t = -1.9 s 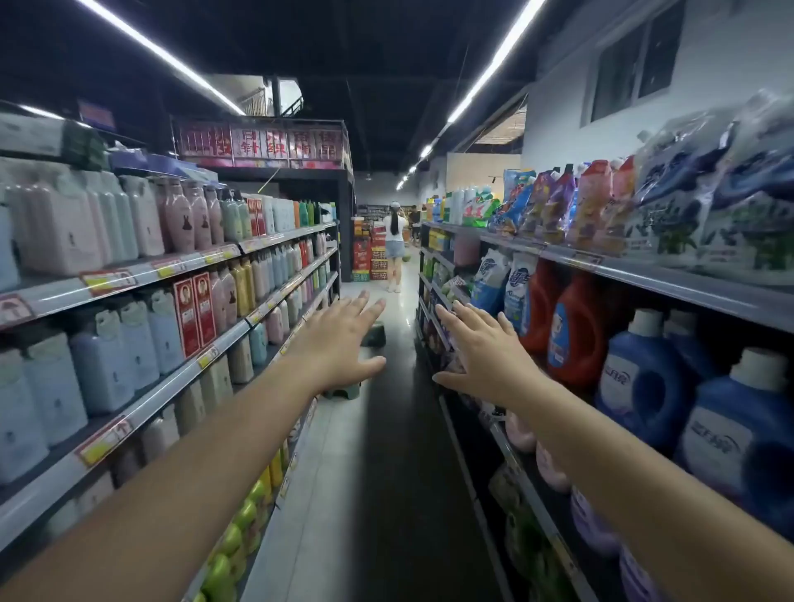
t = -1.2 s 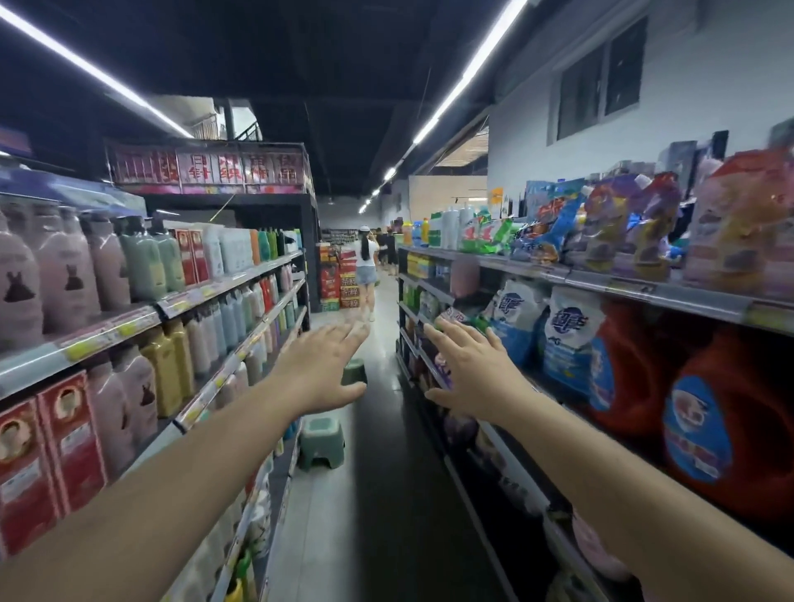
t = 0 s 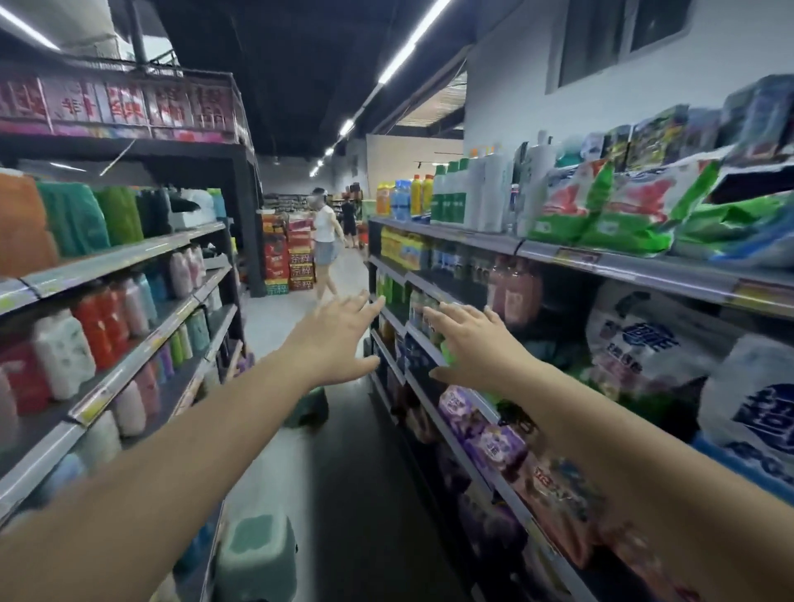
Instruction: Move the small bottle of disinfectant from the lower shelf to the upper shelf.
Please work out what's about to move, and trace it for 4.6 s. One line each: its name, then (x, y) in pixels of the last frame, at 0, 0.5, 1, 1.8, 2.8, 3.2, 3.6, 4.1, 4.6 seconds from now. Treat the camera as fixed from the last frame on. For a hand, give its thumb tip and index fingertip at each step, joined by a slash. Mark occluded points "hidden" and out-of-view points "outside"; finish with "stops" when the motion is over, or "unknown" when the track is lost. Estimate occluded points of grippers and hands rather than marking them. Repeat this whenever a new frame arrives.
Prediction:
left hand: (383, 351)/(387, 287) (393, 287)/(397, 254) (388, 269)/(393, 247) (427, 269)/(435, 251) (437, 280)/(449, 265) (410, 294)/(419, 285) (418, 327)/(430, 319) (430, 326)/(434, 319) (421, 320)/(425, 311)
right hand: (427, 369)/(421, 299) (415, 298)/(415, 262) (402, 279)/(404, 255) (432, 274)/(439, 257) (439, 282)/(453, 267) (411, 293)/(416, 283) (424, 331)/(434, 323) (428, 323)/(448, 319) (417, 314)/(432, 309)

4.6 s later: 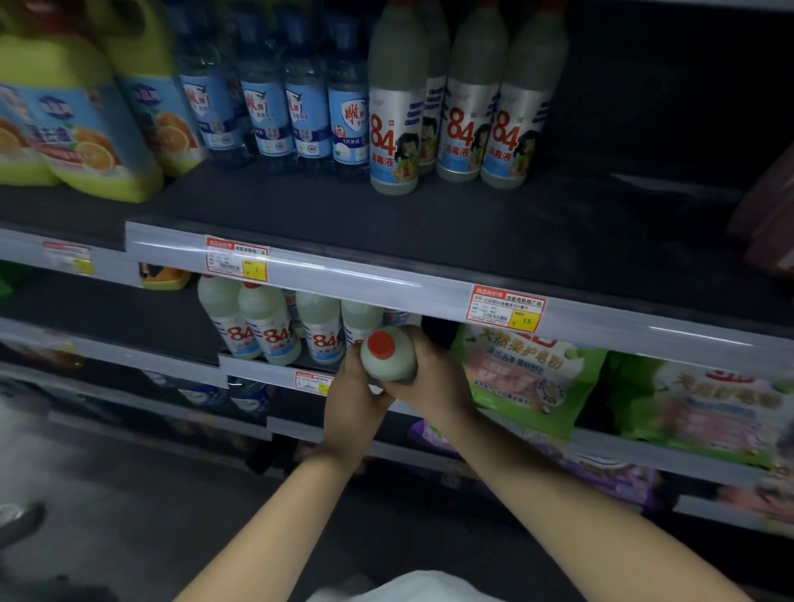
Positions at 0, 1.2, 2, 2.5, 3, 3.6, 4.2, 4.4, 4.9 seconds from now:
small red-capped 84 disinfectant bottle: (388, 357) (473, 153) (467, 139) (463, 127) (459, 120) (458, 104) stops
small red-capped 84 disinfectant bottle: (360, 321) (360, 321) (360, 321) (360, 321) (360, 321) (360, 321) (363, 326) (359, 322) (353, 350)
left hand: (399, 383)/(377, 346) (461, 203)/(454, 141) (461, 211)/(448, 164) (454, 204)/(443, 151) (452, 209)/(439, 147) (343, 306)/(355, 288) (359, 334)/(350, 322) (366, 343)/(351, 318) (359, 375)/(345, 341)
right hand: (372, 379)/(395, 328) (439, 186)/(492, 115) (449, 192)/(476, 159) (455, 184)/(477, 154) (450, 184)/(460, 153) (380, 323)/(377, 314) (349, 323)/(377, 300) (345, 329)/(366, 301) (335, 374)/(355, 321)

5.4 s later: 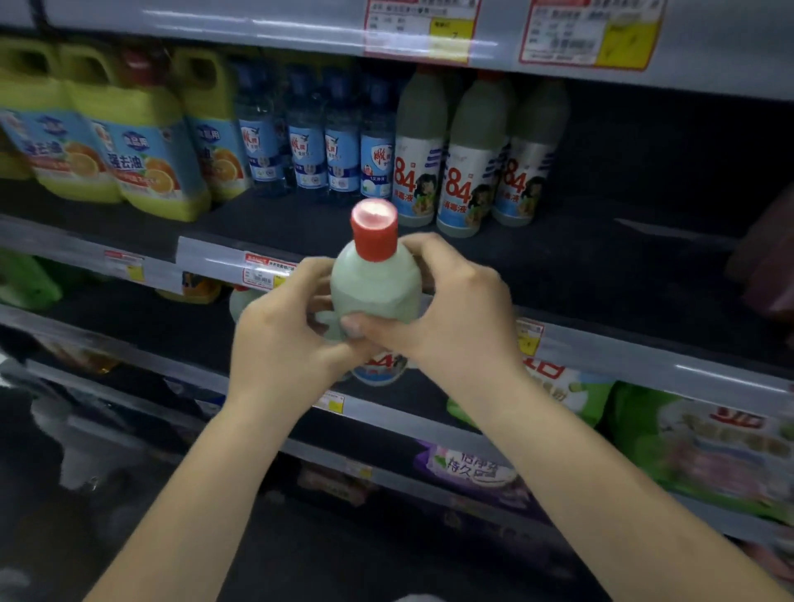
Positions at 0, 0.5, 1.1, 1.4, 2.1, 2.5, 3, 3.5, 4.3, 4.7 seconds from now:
small red-capped 84 disinfectant bottle: (377, 293) (519, 180) (532, 192) (520, 193) (524, 179) (522, 174) stops
small red-capped 84 disinfectant bottle: hidden hidden hidden hidden hidden hidden hidden (330, 338) (327, 343) (289, 358)
left hand: (387, 332)/(364, 267) (492, 234)/(485, 171) (533, 200)/(530, 157) (515, 235)/(515, 180) (517, 202)/(492, 201) (505, 201)/(487, 202) (352, 276)/(339, 263) (329, 347)/(309, 329) (328, 359)/(327, 337) (288, 377)/(282, 350)
right hand: (334, 318)/(377, 251) (459, 199)/(518, 131) (521, 191)/(555, 160) (502, 242)/(534, 201) (514, 226)/(535, 212) (506, 234)/(535, 205) (362, 323)/(350, 298) (341, 348)/(350, 321) (315, 363)/(333, 326) (268, 383)/(284, 334)

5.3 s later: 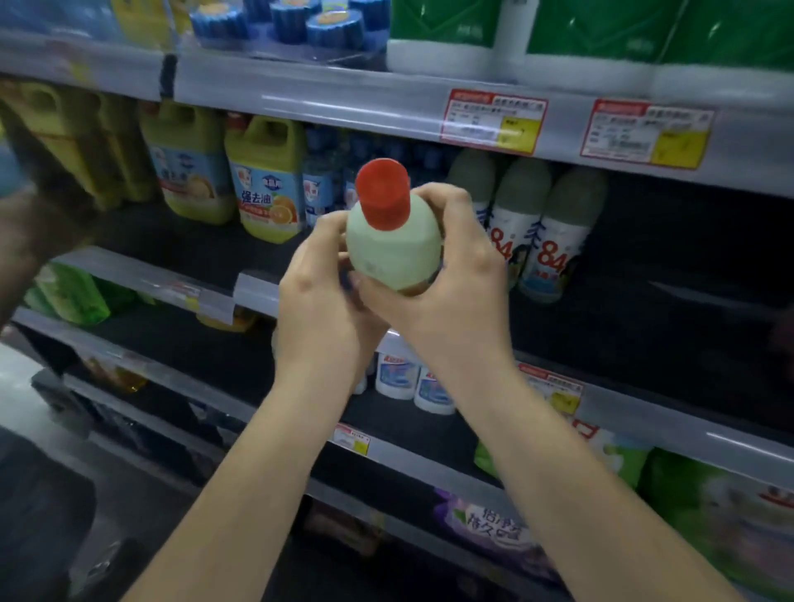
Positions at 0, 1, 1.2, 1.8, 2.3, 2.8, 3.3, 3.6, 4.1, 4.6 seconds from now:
small red-capped 84 disinfectant bottle: (393, 242) (455, 237) (453, 234) (452, 225) stops
small red-capped 84 disinfectant bottle: (324, 359) (324, 359) (324, 359) (324, 359) (324, 359) (321, 368) (321, 356) (321, 361) (300, 369) (298, 320)
left hand: (395, 260)/(383, 235) (452, 282)/(440, 229) (449, 290)/(435, 262) (449, 280)/(433, 249) (403, 305)/(383, 268) (323, 379)/(303, 359) (324, 365)/(309, 355) (327, 370)/(319, 367) (312, 392)/(293, 367) (305, 346)/(283, 305)
right hand: (348, 273)/(399, 206) (442, 271)/(467, 241) (442, 275)/(465, 263) (449, 270)/(459, 265) (410, 291)/(419, 257) (331, 380)/(340, 350) (312, 362)/(326, 340) (309, 376)/(323, 346) (285, 385)/(300, 358) (259, 340)/(294, 281)

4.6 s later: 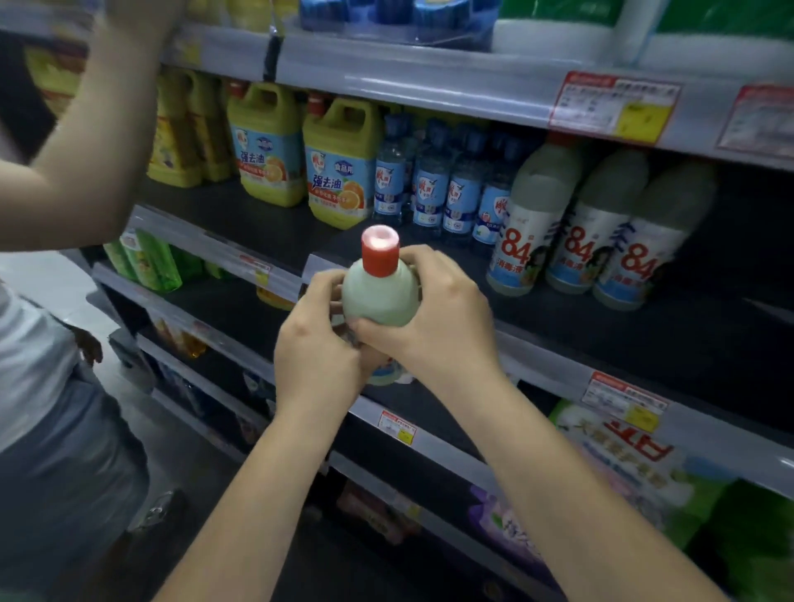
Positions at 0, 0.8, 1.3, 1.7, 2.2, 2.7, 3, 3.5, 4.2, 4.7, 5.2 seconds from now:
small red-capped 84 disinfectant bottle: (381, 302) (628, 250) (605, 247) (597, 247) (594, 241) (598, 233) stops
small red-capped 84 disinfectant bottle: (350, 339) (350, 339) (350, 339) (350, 339) (350, 339) (350, 339) (350, 339) (350, 336) (375, 333) (570, 267) (691, 289)
left hand: (381, 329)/(367, 285) (618, 279)/(634, 219) (610, 282)/(604, 226) (578, 292)/(574, 256) (585, 288)/(556, 250) (423, 326)/(423, 322) (350, 340)/(339, 333) (370, 340)/(339, 325) (398, 361)/(380, 311) (627, 287)/(593, 227) (749, 312)/(737, 257)
right hand: (344, 318)/(380, 263) (594, 274)/(648, 209) (593, 270)/(648, 209) (583, 292)/(607, 265) (579, 297)/(607, 260) (445, 334)/(435, 317) (382, 375)/(372, 357) (387, 389)/(383, 375) (365, 374)/(384, 314) (512, 319)/(563, 258) (627, 326)/(682, 276)

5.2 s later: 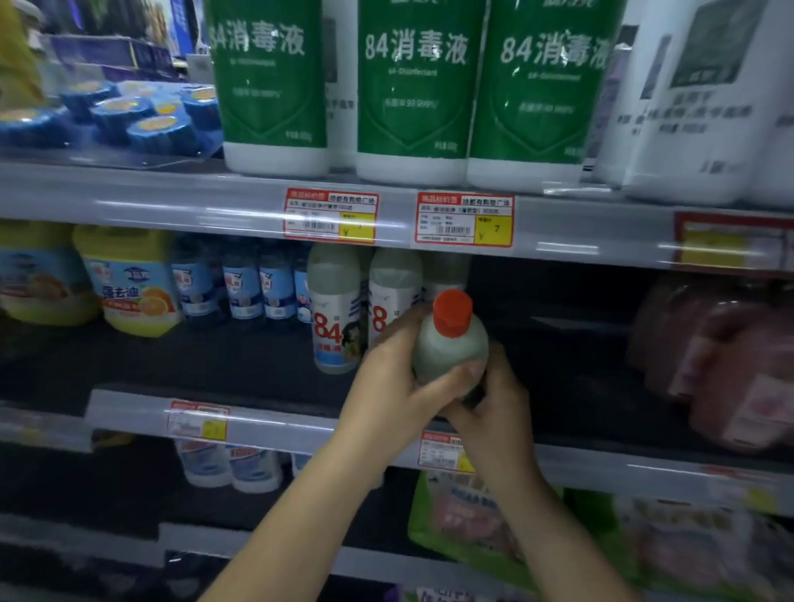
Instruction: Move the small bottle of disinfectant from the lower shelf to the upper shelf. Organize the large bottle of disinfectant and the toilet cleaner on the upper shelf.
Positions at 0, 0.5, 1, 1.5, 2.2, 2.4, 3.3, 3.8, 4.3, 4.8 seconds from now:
small red-capped 84 disinfectant bottle: (450, 350) (456, 329) (454, 319) (448, 310) (445, 333) stops
large white and green disinfectant bottle: (543, 68) (543, 68) (543, 68) (543, 68) (543, 68) (543, 68) (553, 16) (549, 15) outside (564, 29)
white toilet cleaner bottle: (703, 81) (703, 81) (703, 81) (703, 81) (703, 81) (703, 81) outside outside outside outside
left hand: (482, 367)/(462, 323) (465, 355)/(446, 299) (445, 350)/(426, 298) (430, 360)/(427, 312) (465, 209)/(487, 165) (508, 100)/(526, 41) outside outside outside outside
right hand: (424, 388)/(451, 333) (431, 359)/(456, 313) (436, 373)/(455, 334) (432, 355)/(456, 325) (515, 209)/(512, 180) (570, 98)/(570, 70) outside outside outside outside

